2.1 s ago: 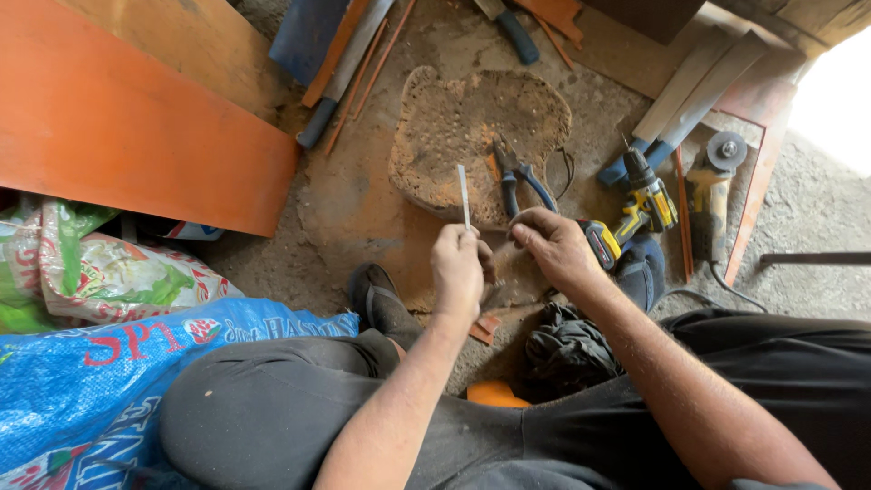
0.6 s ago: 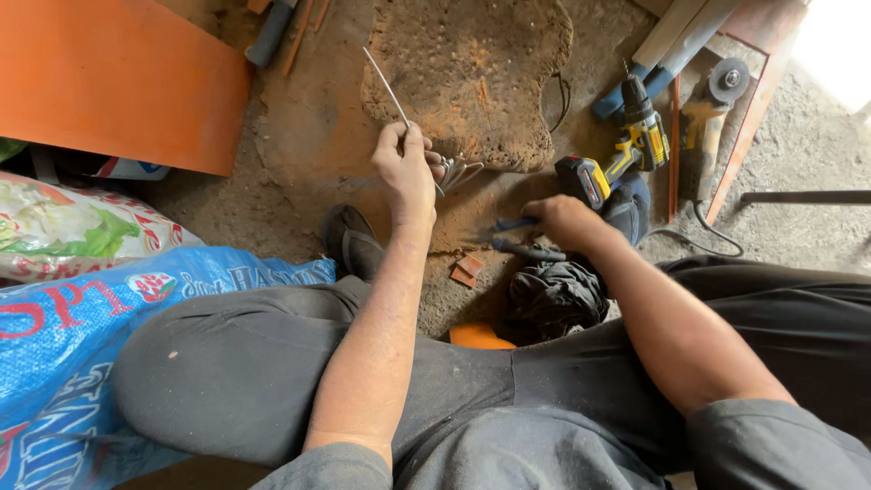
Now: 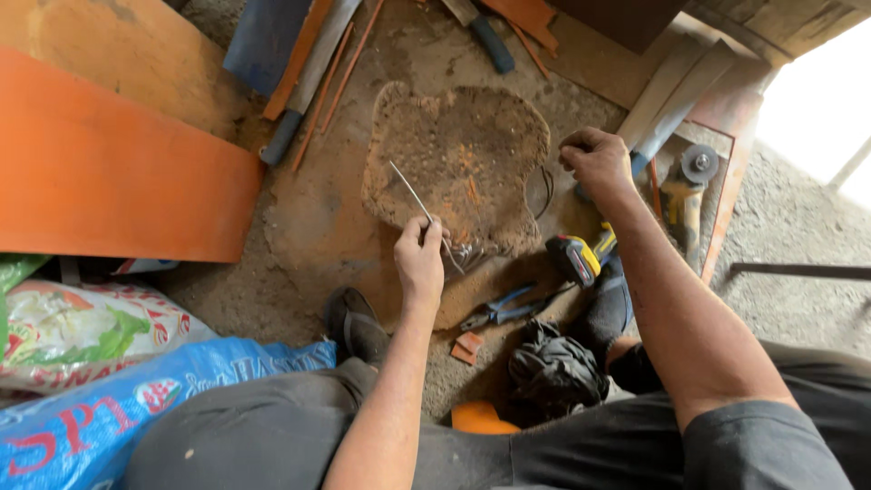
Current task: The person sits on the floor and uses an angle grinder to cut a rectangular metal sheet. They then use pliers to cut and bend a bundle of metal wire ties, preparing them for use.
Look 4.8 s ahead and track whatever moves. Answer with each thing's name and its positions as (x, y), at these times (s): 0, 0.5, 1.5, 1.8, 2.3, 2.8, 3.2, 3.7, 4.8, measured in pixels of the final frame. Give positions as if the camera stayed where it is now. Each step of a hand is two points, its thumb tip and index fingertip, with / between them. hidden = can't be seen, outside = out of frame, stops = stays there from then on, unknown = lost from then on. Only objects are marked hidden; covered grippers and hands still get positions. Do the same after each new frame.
bundle of silver metal wire: (453, 250) (472, 254) (480, 269) (479, 270) (454, 244) (455, 238) (477, 266) (452, 234) (435, 294)
notched rectangular orange sheet: (524, 16) (524, 16) outside outside (430, 3) (430, 147) stops
thin straight orange strip: (527, 49) (527, 49) (527, 49) (527, 49) (527, 49) (527, 49) (492, 20) outside (482, 132)
thin L-shaped orange strip: hidden outside outside outside outside (456, 149) stops
left hand: (436, 221)/(441, 226) (458, 223)/(465, 234) (472, 242)/(474, 252) (472, 242)/(473, 248) (433, 220)/(439, 226) (428, 213)/(434, 218) (460, 232)/(466, 230) (430, 199)/(439, 205) (412, 218)/(421, 212)
right hand: (565, 149)/(562, 146) (539, 83)/(549, 68) (536, 70)/(538, 54) (537, 52)/(542, 47) (536, 95)/(540, 112) (528, 176)/(534, 170) (524, 58)/(531, 49) (528, 74)/(526, 72) (536, 190)/(535, 185)

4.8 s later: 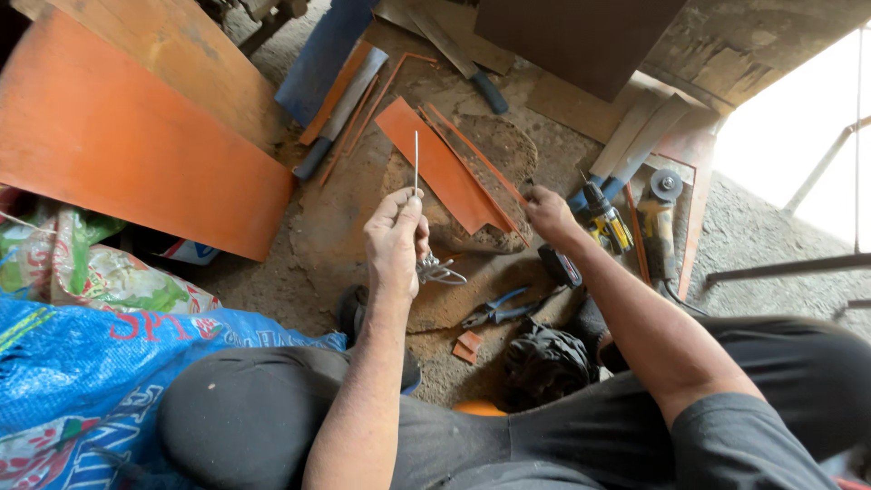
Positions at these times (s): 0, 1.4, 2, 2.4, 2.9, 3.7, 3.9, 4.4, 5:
bundle of silver metal wire: (433, 269) (425, 267) (427, 271) (428, 272) (426, 280) (431, 274) (428, 261) (411, 225) (433, 251)
notched rectangular orange sheet: (441, 169) (441, 169) (441, 169) (441, 169) (437, 162) (434, 175) (428, 177) (436, 181) (442, 188)
thin straight orange strip: (476, 154) (470, 125) (486, 139) (448, 166) (446, 161) (439, 179) (434, 185) (428, 185) (464, 163)
thin L-shaped orange strip: (471, 173) (471, 173) (484, 146) (493, 159) stops
left hand: (414, 201)/(422, 197) (409, 203)/(415, 204) (408, 204)/(414, 205) (406, 206)/(413, 204) (409, 214)/(413, 218) (411, 214)/(413, 223) (417, 202)/(414, 217) (465, 209)/(454, 189) (473, 215)/(460, 198)
right hand: (526, 205)/(525, 202) (508, 207)/(519, 198) (527, 196)/(537, 196) (486, 220)/(502, 207) (488, 215)/(504, 209) (471, 242)/(466, 232) (482, 250)/(476, 241) (482, 267)/(474, 248) (491, 264)/(482, 265)

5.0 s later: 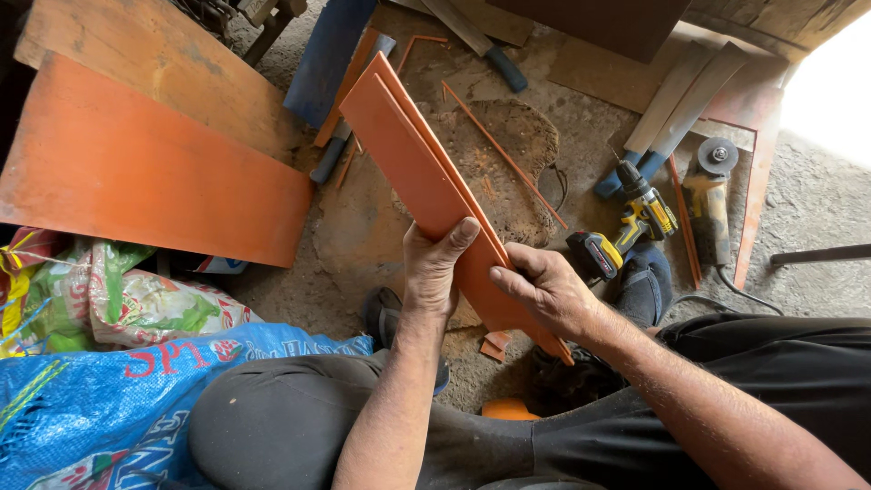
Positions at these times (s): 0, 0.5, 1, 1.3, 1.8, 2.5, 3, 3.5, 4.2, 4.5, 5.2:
bundle of silver metal wire: (436, 260) (456, 278) (465, 275) (444, 269) (444, 291) (455, 255) (424, 264) (409, 249) (469, 276) (449, 275) (447, 281)
notched rectangular orange sheet: (438, 197) (462, 206) (480, 221) (467, 248) (463, 210) (477, 182) (426, 175) (406, 178) (402, 181) (416, 151) (396, 166)
thin straight orange strip: (449, 177) (479, 188) (501, 193) (499, 230) (502, 201) (510, 158) (437, 172) (428, 173) (425, 181) (437, 156) (422, 178)
left hand: (470, 226)/(459, 205) (420, 207)/(431, 202) (455, 232)/(439, 209) (406, 210)/(409, 204) (399, 213)/(402, 209) (431, 221)/(438, 217) (462, 210)/(462, 217) (461, 208)/(461, 217) (439, 199)/(449, 218) (446, 208)/(461, 212) (455, 211)/(472, 228)
right hand: (494, 274)/(488, 273) (498, 273)/(484, 251) (505, 256)/(493, 245) (501, 260)/(483, 257) (495, 253)/(473, 243) (503, 230)/(487, 220) (486, 262)/(491, 259) (475, 268)/(477, 257) (492, 250)/(496, 242) (521, 240)/(527, 231) (524, 242)/(528, 231)

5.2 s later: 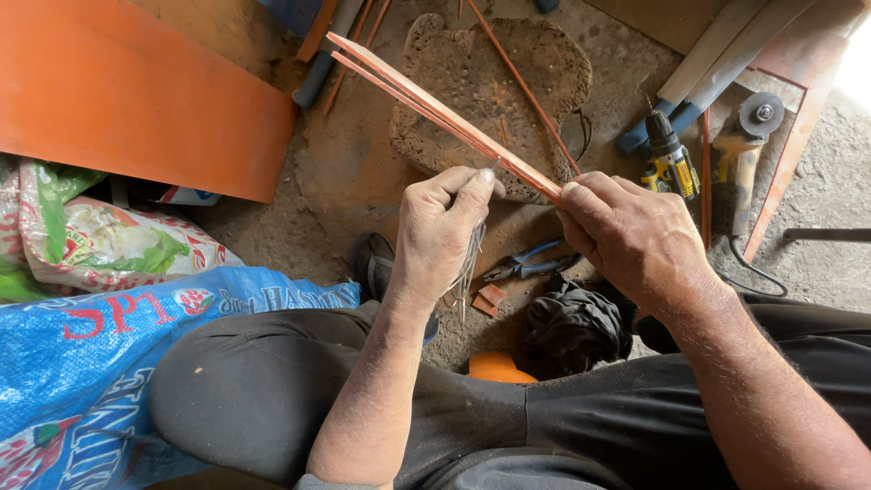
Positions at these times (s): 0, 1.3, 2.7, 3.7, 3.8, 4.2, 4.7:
bundle of silver metal wire: (468, 256) (455, 263) (455, 258) (447, 256) (440, 253) (408, 243) (411, 240)
notched rectangular orange sheet: (456, 122) (452, 136) (447, 137) (484, 108) (520, 115) (480, 106) (474, 90)
thin straight orange strip: (449, 128) (446, 142) (445, 142) (491, 102) (546, 112) (502, 104) (489, 90)
left hand: (488, 175)/(504, 197) (484, 179)/(503, 193) (480, 180)/(498, 190) (470, 177)/(488, 191) (456, 177)/(473, 191) (407, 167)/(426, 178) (406, 159)/(426, 173)
right hand: (561, 218)/(569, 206) (558, 223)/(569, 211) (556, 224)/(566, 212) (568, 198)/(578, 198) (573, 177)/(579, 183) (513, 122)/(518, 126) (539, 273)/(515, 248)

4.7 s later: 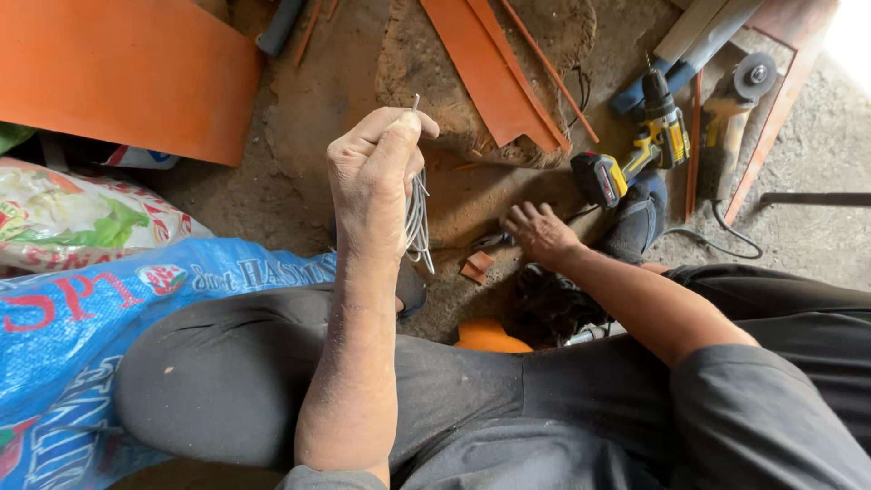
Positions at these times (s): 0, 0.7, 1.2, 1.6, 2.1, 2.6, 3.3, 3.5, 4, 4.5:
bundle of silver metal wire: (416, 215) (412, 220) (355, 251) (419, 223) (423, 235) (409, 222) (389, 203) (387, 216) (396, 190) (409, 187)
blue-handled pliers: (501, 235) (492, 247) (626, 186) (626, 169) (629, 116) (548, 129) (566, 135) (565, 142) (580, 153) (588, 163)
left hand: (411, 123)/(433, 140) (354, 128)/(387, 139) (306, 91)/(357, 123) (408, 108)/(433, 119) (463, 110)/(478, 130) (485, 122)/(500, 136) (503, 134)/(492, 162) (505, 138)/(492, 163) (510, 153)/(503, 172) (516, 155)/(508, 166)
right hand: (526, 245)/(502, 219) (514, 250)/(510, 241) (582, 161)/(566, 128) (572, 176)/(553, 165) (565, 201)/(515, 186) (514, 212)/(506, 189) (515, 218)/(515, 184) (520, 221)/(515, 179) (527, 216)/(531, 192) (533, 214)/(525, 176)

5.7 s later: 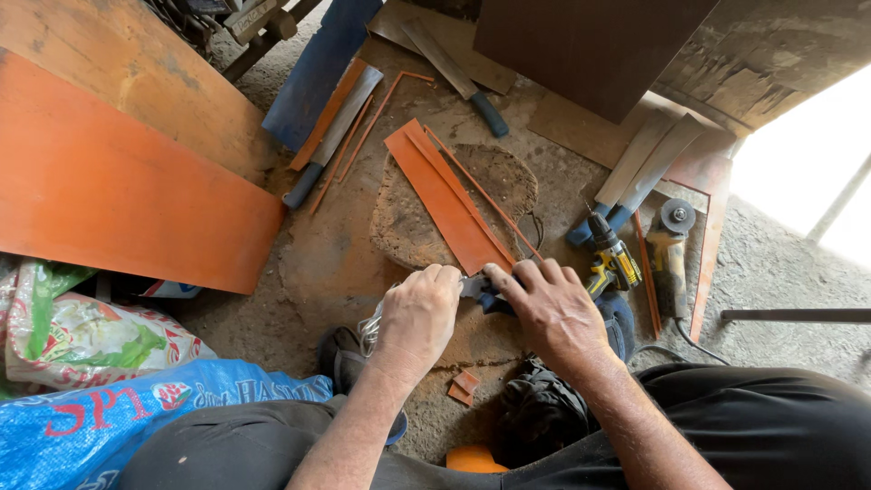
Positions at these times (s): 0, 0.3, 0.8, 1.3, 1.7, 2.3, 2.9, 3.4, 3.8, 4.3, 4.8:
bundle of silver metal wire: (373, 324) (384, 314) (404, 350) (432, 339) (448, 353) (469, 326) (463, 352) (446, 344) (440, 362) (424, 317) hidden
blue-handled pliers: (482, 289) (483, 298) (489, 321) (532, 266) (502, 287) (541, 262) (551, 263) (549, 262) stops
left hand: (460, 283)/(450, 284) (457, 289)/(448, 290) (448, 292)/(444, 294) (463, 286)/(459, 294) (476, 295)/(471, 303) (462, 268)/(478, 263) (484, 286)/(490, 288) (485, 286)/(487, 302) (485, 287)/(491, 304) (488, 285)/(492, 300) (485, 287)/(489, 307)
right hand: (527, 302)/(496, 262) (516, 314)/(478, 278) (516, 321)/(486, 299) (489, 303)/(493, 288) (478, 310)/(485, 292) (504, 286)/(501, 270) (503, 282)/(516, 256) (505, 281)/(515, 256) (503, 281)/(515, 256) (502, 284)/(514, 259) (494, 284)/(510, 258)

